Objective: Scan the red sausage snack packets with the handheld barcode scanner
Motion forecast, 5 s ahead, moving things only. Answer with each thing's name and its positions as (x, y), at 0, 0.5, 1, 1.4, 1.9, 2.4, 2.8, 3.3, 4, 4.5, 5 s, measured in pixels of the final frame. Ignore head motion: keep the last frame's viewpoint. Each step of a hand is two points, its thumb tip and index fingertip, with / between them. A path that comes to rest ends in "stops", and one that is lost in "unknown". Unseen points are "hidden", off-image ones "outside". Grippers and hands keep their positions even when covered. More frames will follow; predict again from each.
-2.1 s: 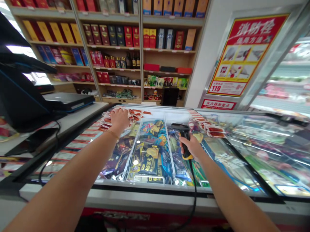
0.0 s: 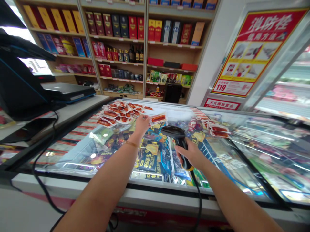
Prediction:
black and yellow barcode scanner: (179, 141) (181, 138) (244, 133) (245, 133) (201, 126) (199, 132) (196, 135) (190, 138) (188, 140) stops
red sausage snack packet: (158, 119) (159, 120) (201, 118) hidden hidden hidden hidden hidden hidden hidden hidden
red sausage snack packet: (149, 108) (149, 108) (149, 108) (149, 108) (149, 108) (155, 111) (165, 124) (165, 126) (166, 126) (167, 125) (164, 124)
left hand: (150, 118)/(149, 118) (153, 119)/(151, 120) (193, 116)/(192, 116) (198, 114)/(195, 112) (151, 113)/(152, 113) (153, 113)/(155, 113) (161, 124)/(161, 127) (159, 126)/(157, 122) (160, 130)/(158, 126) (161, 128)/(161, 125) (157, 125)/(157, 121)
right hand: (174, 146)/(177, 145) (177, 143)/(180, 142) (233, 131)/(237, 133) (236, 132)/(239, 133) (194, 125)/(196, 126) (193, 131)/(195, 131) (189, 135)/(191, 134) (184, 139)/(186, 138) (182, 140)/(184, 139) stops

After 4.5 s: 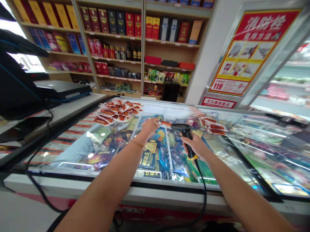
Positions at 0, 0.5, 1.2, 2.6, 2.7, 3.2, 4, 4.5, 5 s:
black and yellow barcode scanner: (186, 137) (185, 137) (179, 139) (246, 132) (235, 130) (191, 123) (189, 130) (189, 129) (186, 131)
red sausage snack packet: (165, 123) (163, 122) (159, 116) hidden hidden hidden hidden hidden hidden
left hand: (159, 126)/(159, 123) (156, 123)/(155, 119) (154, 117)/(156, 116) unknown
right hand: (180, 138)/(183, 137) (180, 138)/(183, 137) (175, 147)/(174, 141) (237, 130)/(241, 132) (226, 129)/(230, 130) (183, 123)/(186, 123) (182, 129)/(184, 129) (183, 129)/(186, 128) (180, 131)/(183, 130)

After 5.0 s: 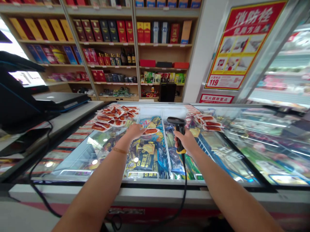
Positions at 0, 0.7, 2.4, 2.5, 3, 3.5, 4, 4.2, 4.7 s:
black and yellow barcode scanner: (179, 130) (173, 134) (166, 141) (167, 139) (217, 125) (231, 125) (186, 124) (177, 127) (175, 131)
red sausage snack packet: (149, 125) (147, 127) (145, 122) (154, 121) (180, 118) (202, 114) hidden hidden hidden
right hand: (172, 131)/(176, 130) (167, 138)/(170, 136) (163, 149)/(164, 146) (163, 146)/(166, 144) (208, 126)/(211, 126) (222, 125)/(227, 126) (180, 124)/(184, 123) (170, 128)/(174, 127) (170, 132)/(174, 131)

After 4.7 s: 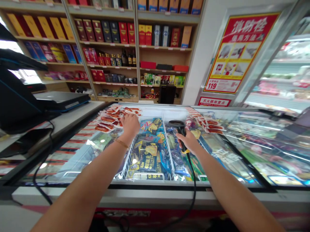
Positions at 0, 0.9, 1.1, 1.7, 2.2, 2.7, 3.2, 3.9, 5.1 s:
black and yellow barcode scanner: (180, 133) (178, 134) (177, 135) (176, 136) (172, 139) (170, 139) (182, 133) (237, 130) (183, 132)
red sausage snack packet: hidden (154, 125) (158, 130) (153, 126) (152, 120) (151, 120) (156, 123) (208, 120) hidden
left hand: (137, 119)/(138, 119) (158, 130)/(159, 128) (158, 128)/(157, 131) (152, 130)/(150, 128) (148, 122)/(149, 122) (146, 121)/(148, 121) (152, 124)/(154, 125) (207, 118)/(208, 115) (132, 116)/(132, 118)
right hand: (175, 134)/(179, 133) (172, 136)/(176, 135) (172, 137)/(175, 135) (171, 139)/(174, 137) (167, 145)/(169, 142) (167, 147)/(166, 142) (178, 136)/(180, 134) (228, 130)/(232, 130) (178, 132)/(180, 132)

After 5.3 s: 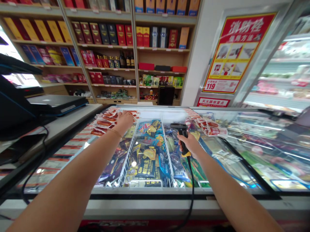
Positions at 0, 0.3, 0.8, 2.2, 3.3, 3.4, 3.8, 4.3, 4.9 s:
black and yellow barcode scanner: (182, 135) (182, 136) (176, 139) (169, 145) (243, 134) (236, 134) (192, 129) (174, 134) (178, 133)
red sausage snack packet: (132, 117) (150, 128) (150, 135) (151, 126) (202, 116) hidden hidden hidden hidden
left hand: (133, 120)/(134, 122) (152, 134)/(155, 134) (149, 138)/(143, 138) (147, 128)/(146, 129) (203, 117)/(203, 114) (198, 118)/(197, 114) (151, 117)/(150, 113) (117, 118)/(118, 120) (148, 124)/(147, 130)
right hand: (176, 136)/(179, 135) (175, 137)/(178, 136) (171, 141)/(174, 139) (164, 150)/(166, 148) (233, 133)/(238, 136) (227, 133)/(232, 135) (185, 129)/(188, 128) (168, 135)/(171, 134) (172, 133)/(174, 132)

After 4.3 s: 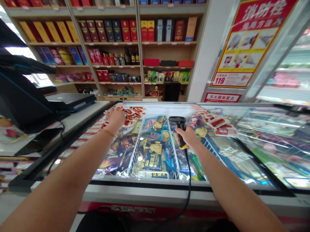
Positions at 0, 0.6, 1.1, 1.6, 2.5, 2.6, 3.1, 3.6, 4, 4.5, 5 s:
black and yellow barcode scanner: (180, 128) (184, 127) (180, 131) (176, 133) (168, 137) (168, 137) (169, 136) (224, 128) (256, 134) (204, 125) (180, 131)
red sausage snack packet: hidden (157, 130) (155, 128) (151, 126) (152, 119) (152, 119) (153, 121) (189, 124) (222, 121) hidden hidden
left hand: (125, 113)/(126, 115) (154, 119)/(154, 125) (150, 129)/(147, 129) (145, 124)/(147, 123) (149, 127)/(149, 117) (149, 127)/(149, 117) (151, 128)/(150, 118) (184, 131)/(187, 121) (222, 130)/(222, 120) (165, 122)/(164, 116) (137, 121)/(138, 120)
right hand: (174, 129)/(177, 128) (178, 127)/(180, 127) (174, 131)/(176, 130) (171, 134)/(173, 133) (163, 143)/(167, 140) (163, 143)/(166, 141) (164, 142)/(167, 139) (215, 129)/(219, 128) (245, 133)/(249, 134) (196, 125)/(200, 124) (173, 131)/(176, 131)

